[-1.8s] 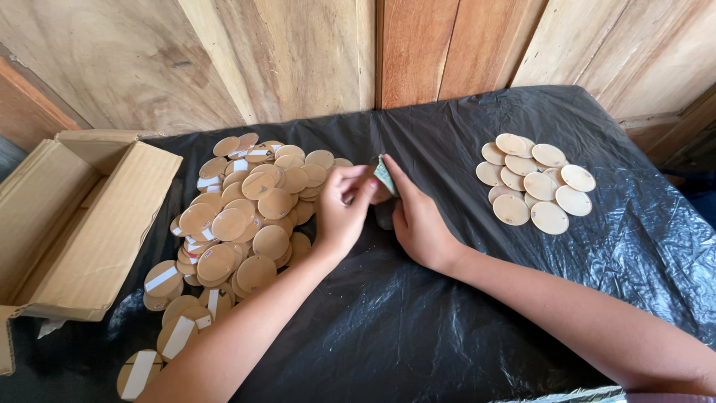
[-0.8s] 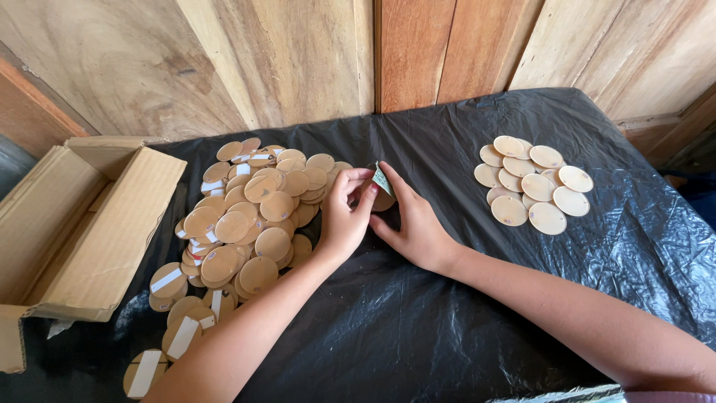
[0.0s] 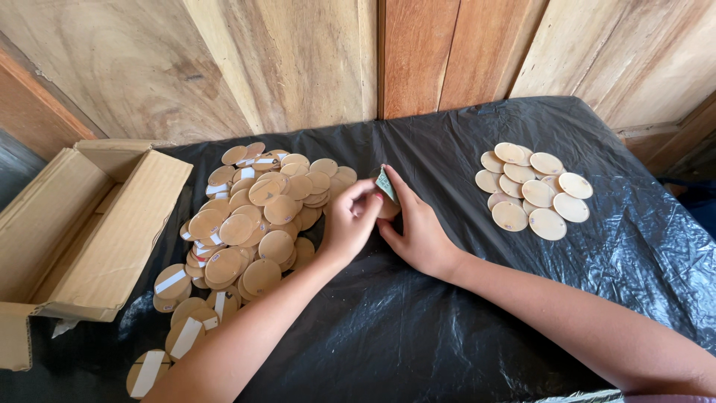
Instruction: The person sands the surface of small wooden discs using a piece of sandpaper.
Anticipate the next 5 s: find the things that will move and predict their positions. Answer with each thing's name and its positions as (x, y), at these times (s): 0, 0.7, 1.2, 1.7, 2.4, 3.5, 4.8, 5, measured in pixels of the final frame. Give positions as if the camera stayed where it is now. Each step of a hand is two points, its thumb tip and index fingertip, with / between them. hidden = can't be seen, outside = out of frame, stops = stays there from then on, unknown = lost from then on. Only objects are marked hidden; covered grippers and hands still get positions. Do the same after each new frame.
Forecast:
small round wooden disc: (384, 204) (378, 198) (390, 203) (388, 208) (389, 197) (380, 194) (367, 180) (373, 180)
left hand: (382, 194)/(385, 181) (380, 188)/(369, 179) (391, 193)/(386, 177) (385, 195)/(383, 183) (398, 209)/(388, 179) (371, 187)/(370, 178) (365, 187)/(352, 170) (374, 185)/(361, 172)

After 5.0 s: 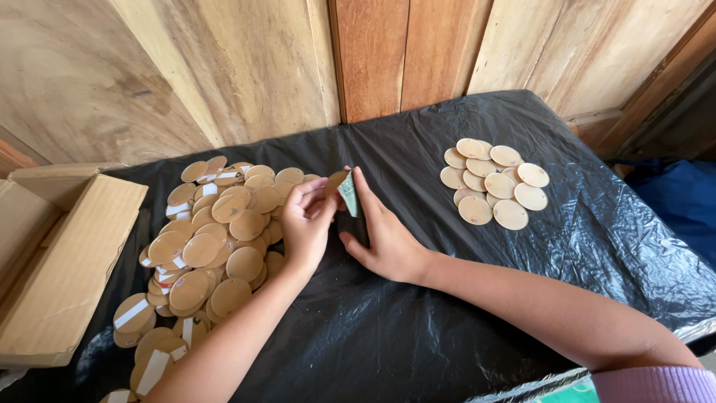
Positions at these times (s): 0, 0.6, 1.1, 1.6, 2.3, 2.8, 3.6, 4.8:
small round wooden disc: (338, 186) (340, 185) (335, 186) (345, 198) (346, 204) (333, 186) (350, 200) (351, 205)
left hand: (339, 191)/(326, 179) (345, 196)/(335, 170) (336, 190)/(330, 175) (351, 201)/(339, 169) (345, 192)/(343, 176) (332, 192)/(326, 175) (362, 205)/(351, 179) (350, 197)/(348, 184)
right hand: (343, 236)/(357, 166) (346, 234)/(359, 166) (343, 237)/(352, 167) (349, 224)/(357, 167) (345, 221)/(352, 167) (342, 231)/(349, 168) (348, 222)/(358, 163) (346, 227)/(352, 166)

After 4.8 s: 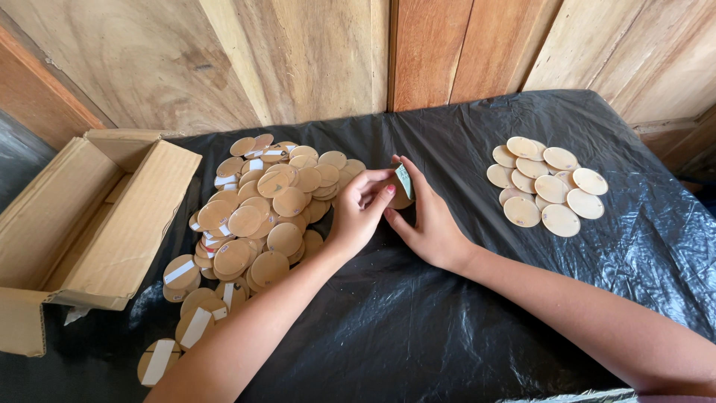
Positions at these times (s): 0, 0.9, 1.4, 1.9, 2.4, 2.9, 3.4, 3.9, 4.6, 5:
green and black sandpaper piece: (404, 181) (405, 181) (396, 189) (389, 193) (394, 189) (394, 179) (394, 170) (401, 199) (402, 198) (418, 184)
small round wooden disc: (396, 193) (391, 186) (377, 171) (373, 174) (384, 189) (497, 159) (470, 131) (482, 140) stops
small round wooden disc: (284, 238) (284, 238) (284, 238) (284, 238) (284, 238) (284, 238) (284, 238) (284, 238) (292, 241) (397, 189)
left hand: (394, 186)/(392, 173) (395, 193)/(378, 164) (376, 178)/(367, 158) (368, 177)/(360, 163) (378, 182)/(380, 169) (492, 147)/(499, 134) (453, 131)/(454, 124) (355, 145)/(365, 131) (304, 233)/(297, 213) (407, 184)/(398, 178)
right hand: (388, 214)/(401, 154) (385, 203)/(396, 153) (411, 205)/(394, 153) (411, 215)/(387, 161) (415, 210)/(396, 156) (407, 198)/(395, 161) (400, 196)/(395, 181) (414, 210)/(398, 167) (417, 203)/(401, 163) (421, 192)/(419, 158)

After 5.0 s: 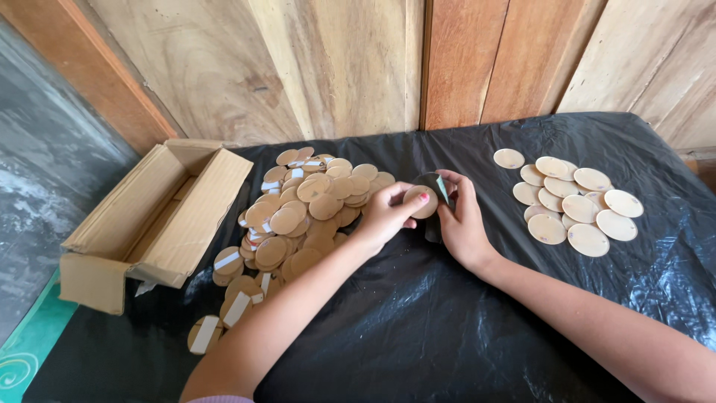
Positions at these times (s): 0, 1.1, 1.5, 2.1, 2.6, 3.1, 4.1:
green and black sandpaper piece: (437, 197) (426, 211) (428, 211) (427, 209) (421, 206) (427, 197) (407, 205)
small round wooden disc: (420, 201) (403, 203) (408, 205) (409, 203) (402, 200) (394, 198) (395, 193)
left hand: (427, 196)/(420, 191) (410, 199)/(409, 196) (412, 202)/(410, 198) (411, 201)/(410, 197) (407, 195)/(403, 192) (388, 190)/(393, 182) (395, 191)/(383, 185)

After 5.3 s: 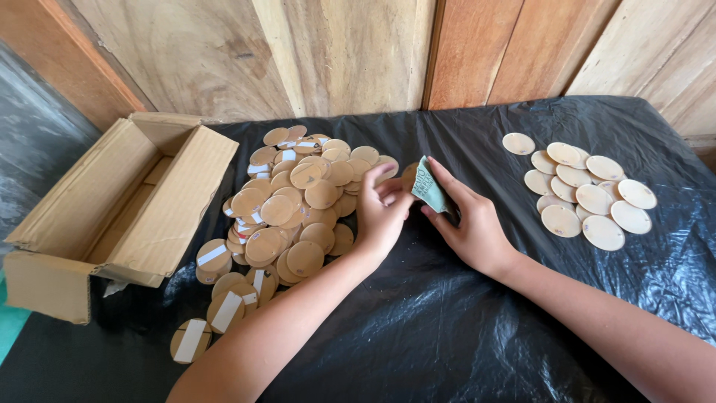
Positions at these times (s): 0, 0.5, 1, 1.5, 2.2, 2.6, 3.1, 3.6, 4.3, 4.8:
left hand: (413, 190)/(395, 167) (435, 196)/(422, 169) (426, 187)/(417, 172) (417, 186)/(417, 175) (414, 185)/(418, 176) (402, 176)/(394, 169) (404, 179)/(400, 164) (433, 198)/(412, 177) (407, 180)/(395, 167) (431, 195)/(417, 170)
right hand: (425, 208)/(431, 160) (425, 207)/(431, 159) (427, 209)/(434, 159) (422, 212)/(429, 161) (418, 212)/(425, 163) (421, 213)/(426, 163) (416, 223)/(423, 165) (425, 209)/(437, 155) (419, 222)/(428, 162) (422, 213)/(435, 157)

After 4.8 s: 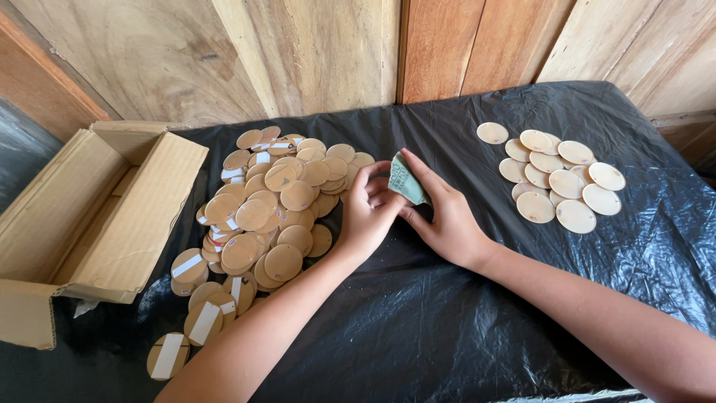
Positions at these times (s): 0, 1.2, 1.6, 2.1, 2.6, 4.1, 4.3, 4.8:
green and black sandpaper piece: (405, 181) (407, 181) (396, 188) (405, 182) (405, 184) (406, 176) (393, 190) (397, 188)
left hand: (406, 191)/(392, 166) (407, 191)/(400, 167) (384, 179)/(376, 162) (412, 200)/(400, 171) (407, 194)/(406, 173) (417, 205)/(406, 172) (380, 176)/(371, 160) (387, 181)/(378, 163)
right hand: (397, 209)/(406, 152) (401, 212)/(410, 151) (394, 218)/(400, 156) (399, 213)/(409, 152) (401, 220)/(408, 153) (406, 209)/(415, 144) (390, 223)/(396, 158) (394, 218)/(402, 153)

